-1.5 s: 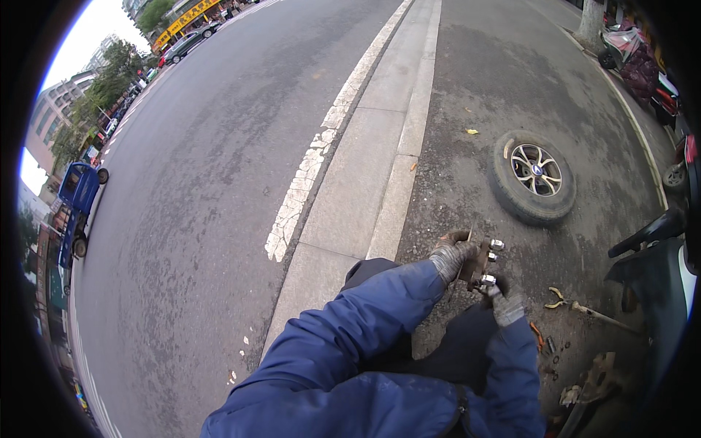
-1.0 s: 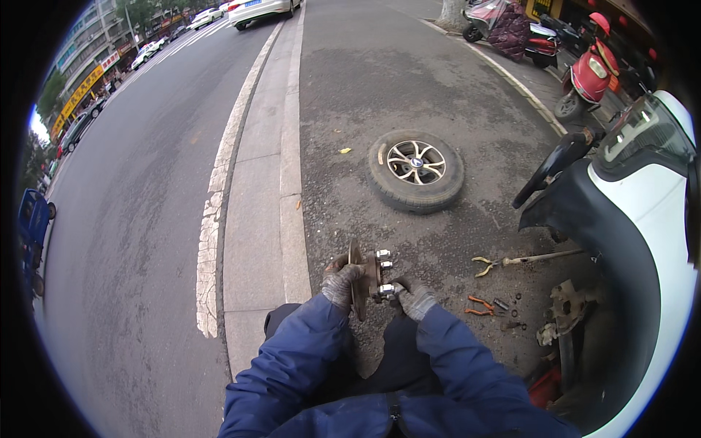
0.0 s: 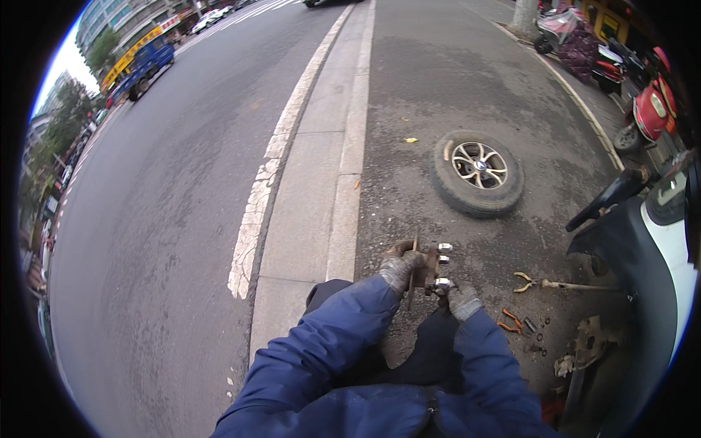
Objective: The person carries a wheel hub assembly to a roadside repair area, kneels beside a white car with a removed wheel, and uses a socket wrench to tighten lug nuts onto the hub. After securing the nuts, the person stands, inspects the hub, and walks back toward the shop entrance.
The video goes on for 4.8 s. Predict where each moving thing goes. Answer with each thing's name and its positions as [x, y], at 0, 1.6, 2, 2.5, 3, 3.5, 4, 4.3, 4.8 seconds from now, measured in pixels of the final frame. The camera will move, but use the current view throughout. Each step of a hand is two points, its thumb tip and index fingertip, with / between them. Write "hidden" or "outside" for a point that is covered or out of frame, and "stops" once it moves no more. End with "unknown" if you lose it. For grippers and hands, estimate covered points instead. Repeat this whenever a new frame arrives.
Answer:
wheel hub with brake disc and lug nuts: [424, 269] [419, 269] [420, 269] [408, 266] [421, 269] [440, 260] [392, 276] [374, 146] outside
left hand: [418, 259]/[420, 246] [420, 255]/[425, 246] [417, 256]/[423, 248] [413, 252]/[416, 244] [431, 256]/[440, 250] [429, 247]/[445, 248] [370, 248]/[379, 252] [376, 139]/[383, 136] outside
right hand: [446, 291]/[442, 284] [444, 289]/[439, 281] [438, 288]/[432, 289] [426, 282]/[424, 288] [429, 295]/[430, 298] [472, 281]/[468, 283] [414, 291]/[418, 291] [423, 118]/[426, 127] [423, 1]/[424, 12]

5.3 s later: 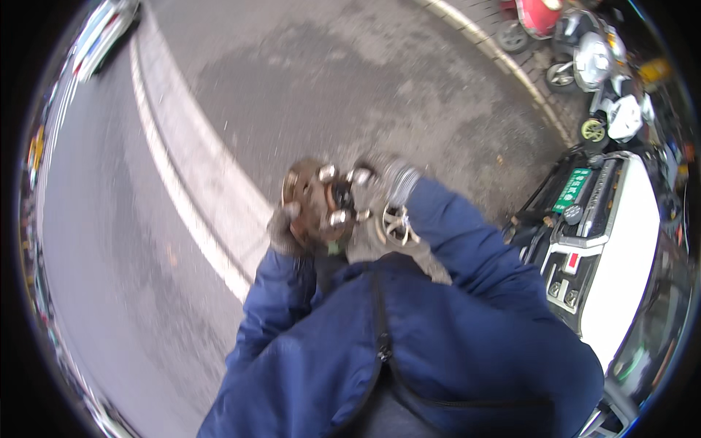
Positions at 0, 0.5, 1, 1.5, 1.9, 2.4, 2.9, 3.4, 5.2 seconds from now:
wheel hub with brake disc and lug nuts: [318, 205] [354, 39] [332, 1] outside outside outside outside outside outside
left hand: [294, 207]/[309, 176] [340, 27]/[355, 30] outside outside outside outside outside outside outside
right hand: [358, 179]/[358, 168] [379, 53]/[381, 58] [462, 32]/[464, 39] [471, 40]/[469, 45] outside outside outside outside outside

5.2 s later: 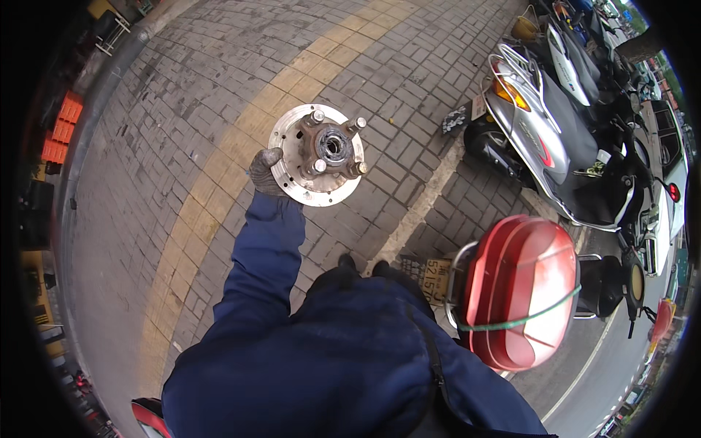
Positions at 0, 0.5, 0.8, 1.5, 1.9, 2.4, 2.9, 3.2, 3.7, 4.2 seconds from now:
wheel hub with brake disc and lug nuts: [319, 153] [276, 20] outside outside outside outside outside outside outside outside
left hand: [282, 157]/[320, 119] [256, 13]/[282, 10] outside outside outside outside outside outside outside outside
right hand: [465, 324]/[462, 326] [424, 218]/[422, 221] [415, 109]/[415, 114] outside outside outside outside outside outside outside

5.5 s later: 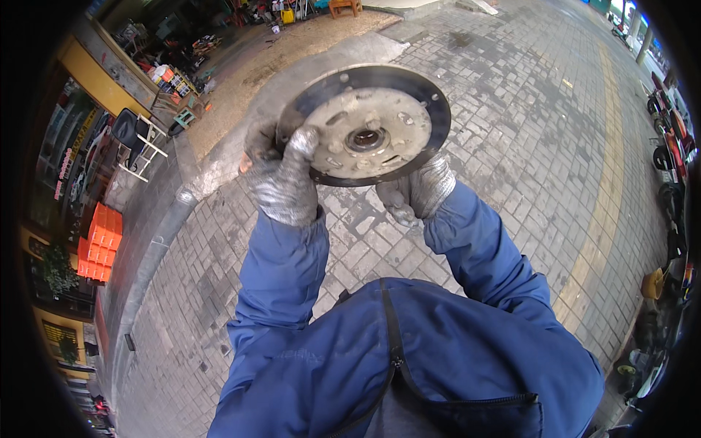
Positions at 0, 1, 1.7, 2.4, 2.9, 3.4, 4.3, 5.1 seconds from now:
wheel hub with brake disc and lug nuts: [365, 127] [376, 161] [401, 138] [500, 88] [451, 87] [370, 93] [310, 51] [282, 46]
left hand: [308, 133]/[293, 127] [355, 148]/[341, 144] [374, 122]/[360, 113] [479, 53]/[465, 46] [415, 49]/[410, 52] [341, 69]/[340, 70] [290, 40]/[289, 42] [267, 41]/[266, 43]
right hand: [417, 127]/[369, 158] [383, 203]/[383, 182] [468, 165]/[468, 151] [581, 142]/[581, 126] [500, 89]/[501, 87] [392, 72]/[394, 75] [318, 32]/[319, 35] [286, 32]/[287, 34]

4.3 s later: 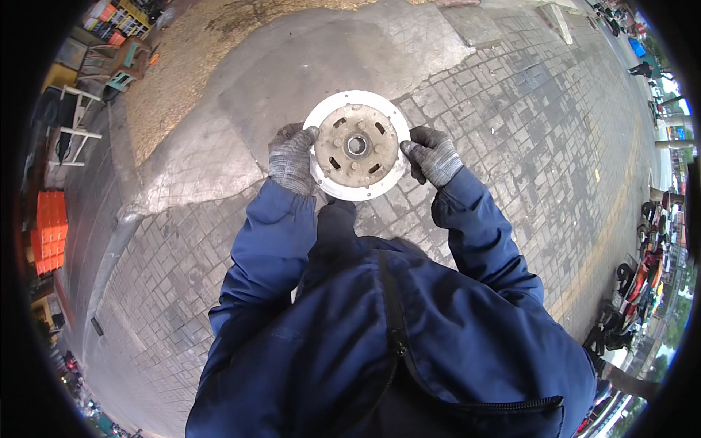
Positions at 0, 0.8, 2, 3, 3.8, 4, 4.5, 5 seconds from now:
wheel hub with brake disc and lug nuts: [356, 146] outside [268, 4] stops
left hand: [314, 132]/[309, 127] [252, 0]/[250, 2] [258, 7]/[258, 9] outside outside outside outside outside
right hand: [405, 142]/[402, 144] outside outside/[279, 1] outside outside outside outside outside

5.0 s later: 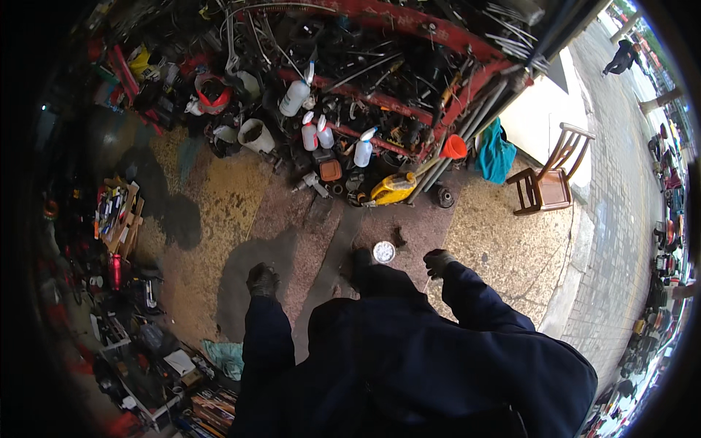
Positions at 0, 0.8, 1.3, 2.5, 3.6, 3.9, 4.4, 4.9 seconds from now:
steel rod tool: hidden hidden hidden [442, 281] [429, 430] outside outside [500, 411]
left hand: [271, 267]/[268, 264] [288, 171]/[287, 171] [243, 186]/[243, 184] [423, 244]/[430, 239] [454, 408]/[450, 407] [474, 421]/[469, 421] [504, 417]/[503, 416] [512, 353]/[512, 350]
right hand: [425, 260]/[425, 261] [361, 90]/[362, 91] [330, 76]/[333, 71] [454, 319]/[456, 300] outside outside outside [498, 416]/[496, 416]

